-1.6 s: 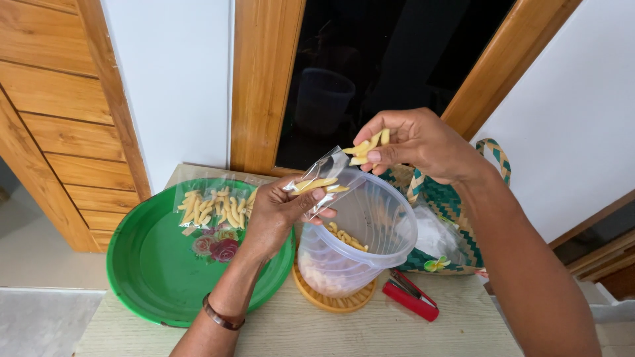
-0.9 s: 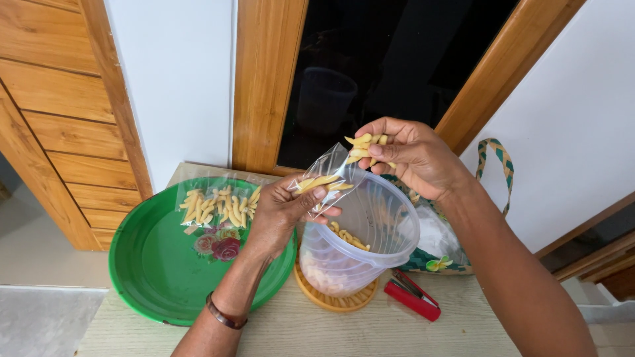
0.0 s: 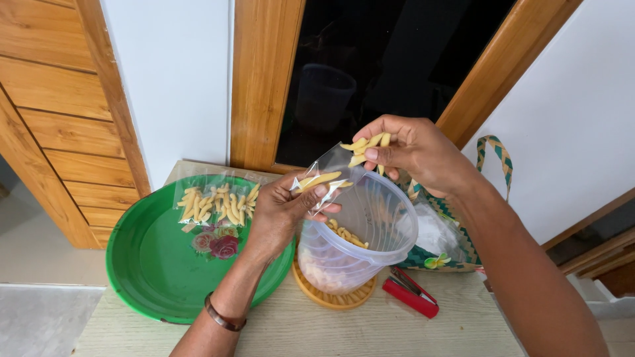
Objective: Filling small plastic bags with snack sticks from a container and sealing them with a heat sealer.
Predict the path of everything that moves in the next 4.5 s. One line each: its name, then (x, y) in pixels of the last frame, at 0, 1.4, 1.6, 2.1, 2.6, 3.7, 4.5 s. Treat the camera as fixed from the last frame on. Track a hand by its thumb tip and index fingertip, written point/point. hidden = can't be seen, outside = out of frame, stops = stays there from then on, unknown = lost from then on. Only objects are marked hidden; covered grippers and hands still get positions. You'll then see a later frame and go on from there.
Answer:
small clear plastic bag: (325, 179) (331, 148) (333, 148) (339, 166) (337, 163) (335, 156) (338, 162)
handful of yellow snack sticks: (366, 149) (382, 173) (381, 181) (396, 147) (374, 154) (346, 149) hidden
left hand: (324, 189)/(323, 175) (326, 157)/(326, 152) (327, 157)/(328, 151) (333, 172)/(333, 167) (334, 171)/(336, 162) (333, 162)/(335, 147) (329, 158)/(336, 141)
right hand: (370, 155)/(361, 141) (385, 171)/(376, 161) (385, 180)/(373, 172) (406, 149)/(399, 132) (380, 155)/(377, 142) (369, 135)/(363, 134) (359, 147)/(361, 142)

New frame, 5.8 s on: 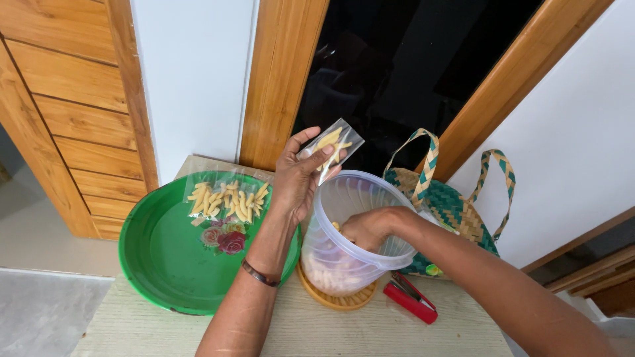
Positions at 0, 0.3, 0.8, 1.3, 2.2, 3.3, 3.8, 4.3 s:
small clear plastic bag: (330, 146) (336, 151) (343, 152) (341, 152) (348, 160) (348, 164) (345, 156) (347, 156)
few curved yellow snack sticks: hidden (352, 218) (416, 125) (393, 114) (356, 159) hidden hidden hidden
left hand: (331, 147)/(318, 131) (340, 153)/(325, 133) (346, 158)/(332, 134) (342, 156)/(330, 134) (353, 167)/(341, 136) (356, 179)/(351, 151) (351, 171)/(344, 142) (352, 171)/(344, 141)
right hand: (362, 262)/(355, 256) (364, 228)/(365, 228) (411, 140)/(403, 136) (390, 123)/(385, 123) (369, 161)/(370, 159) (366, 169)/(359, 164) (357, 263)/(346, 252) (364, 272)/(361, 264)

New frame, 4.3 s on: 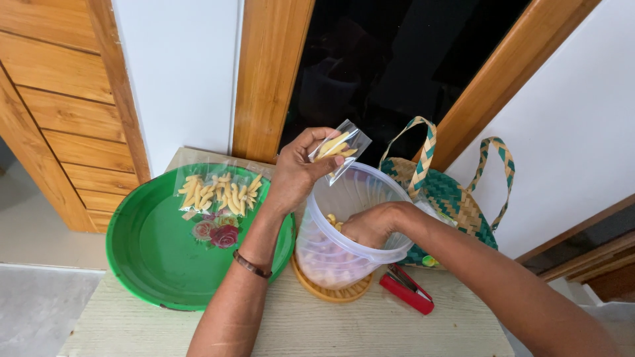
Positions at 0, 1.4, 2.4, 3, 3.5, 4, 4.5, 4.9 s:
small clear plastic bag: (339, 149) (352, 155) (360, 163) (365, 168) (383, 162) (377, 161) (373, 166) (373, 169)
left hand: (345, 163)/(336, 132) (354, 173)/(349, 138) (358, 178)/(356, 141) (368, 156)/(375, 156) (386, 145)/(397, 145) (384, 128)/(387, 135) (383, 131)/(386, 137) (387, 135)/(386, 140)
right hand: (360, 265)/(357, 257) (380, 150)/(380, 150) (382, 156)/(378, 157) (386, 149)/(382, 151) (418, 137)/(410, 140) (400, 149)/(396, 145) (387, 164)/(385, 157) (381, 160)/(379, 153)

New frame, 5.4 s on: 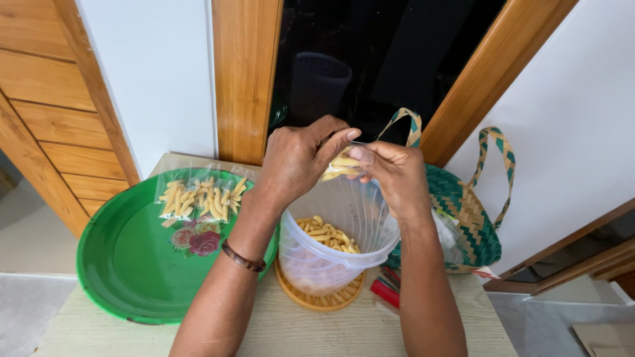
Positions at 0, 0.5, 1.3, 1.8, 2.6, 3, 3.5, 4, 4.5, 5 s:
small clear plastic bag: (341, 165) (349, 170) (348, 171) (352, 161) (351, 163) (352, 165) (359, 165) (352, 156) (355, 152) (351, 163)
red stapler-style sealer: (387, 289) (387, 289) (387, 289) (387, 289) (387, 289) (387, 289) (387, 289) (387, 289) (396, 286) (418, 300)
left hand: (352, 134)/(349, 135) (363, 152)/(371, 132) (360, 166)/(362, 134) (349, 144)/(351, 148) (360, 151)/(360, 141) (363, 154)/(365, 155) (370, 164)/(371, 161) (362, 158)/(360, 153) (366, 153)/(359, 154) (361, 167)/(360, 169)
right hand: (354, 150)/(350, 158) (360, 152)/(356, 153) (368, 158)/(368, 153) (379, 156)/(382, 159) (372, 159)/(379, 161) (375, 160)/(387, 159) (387, 156)/(401, 151) (471, 171)/(484, 167) (387, 299)/(402, 270) (427, 294)/(406, 283)

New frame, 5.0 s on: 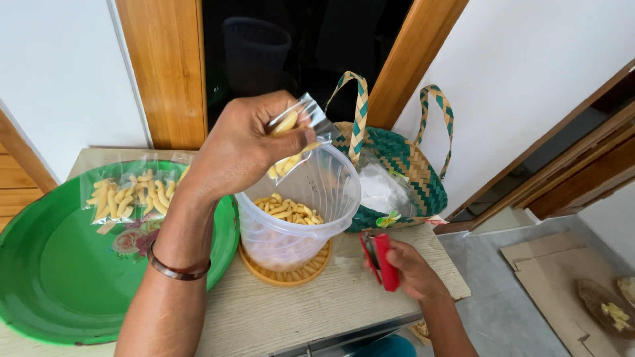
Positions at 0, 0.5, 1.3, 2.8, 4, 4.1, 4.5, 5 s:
small clear plastic bag: (298, 136) (307, 158) (308, 172) (277, 172) (278, 176) (278, 177) (278, 180) (275, 186)
red stapler-style sealer: (381, 261) (416, 254) (374, 215) (350, 180) (327, 182) (327, 184) (324, 189) (320, 191)
left hand: (309, 139)/(308, 141) (321, 160)/(312, 165) (320, 173)/(315, 175) (292, 175)/(278, 178) (294, 180)/(292, 180) (295, 183)/(294, 183) stops
right hand: (388, 254)/(368, 247) (439, 235)/(404, 262) (373, 219)/(392, 190) (361, 193)/(341, 193) (330, 188)/(322, 201) (329, 189)/(320, 201) (324, 198)/(308, 204) (318, 210)/(315, 211)

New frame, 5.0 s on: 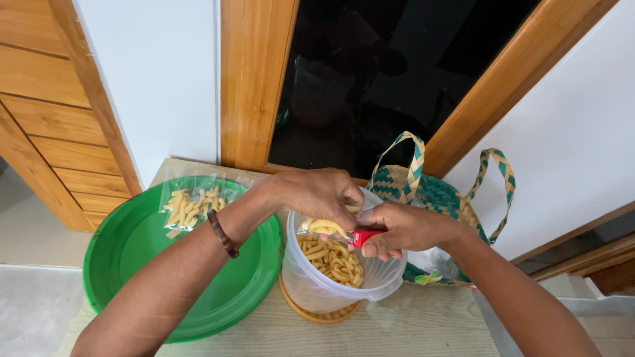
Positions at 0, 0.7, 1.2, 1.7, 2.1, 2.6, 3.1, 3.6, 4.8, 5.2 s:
small clear plastic bag: (329, 222) (327, 225) (327, 225) (328, 232) (328, 238) (329, 238) (332, 239) (325, 234) (325, 246) (322, 243)
red stapler-style sealer: (373, 238) (375, 244) (374, 243) (379, 249) (380, 255) (383, 256) (384, 254) (385, 255) (392, 239) (392, 238)
left hand: (347, 226)/(345, 225) (348, 227)/(343, 224) (351, 226)/(339, 223) (352, 235)/(347, 233) (352, 239)/(355, 239) (353, 240)/(355, 240) (360, 241)/(358, 240) (350, 241)/(340, 234) (352, 241)/(336, 244) (353, 240)/(338, 243)
right hand: (366, 252)/(362, 251) (368, 256)/(370, 254) (370, 260)/(364, 257) (372, 268)/(368, 262) (374, 271)/(367, 265) (378, 276)/(361, 259) (374, 278)/(378, 269) (376, 289)/(367, 258) (381, 251)/(365, 241) (387, 256)/(366, 241)

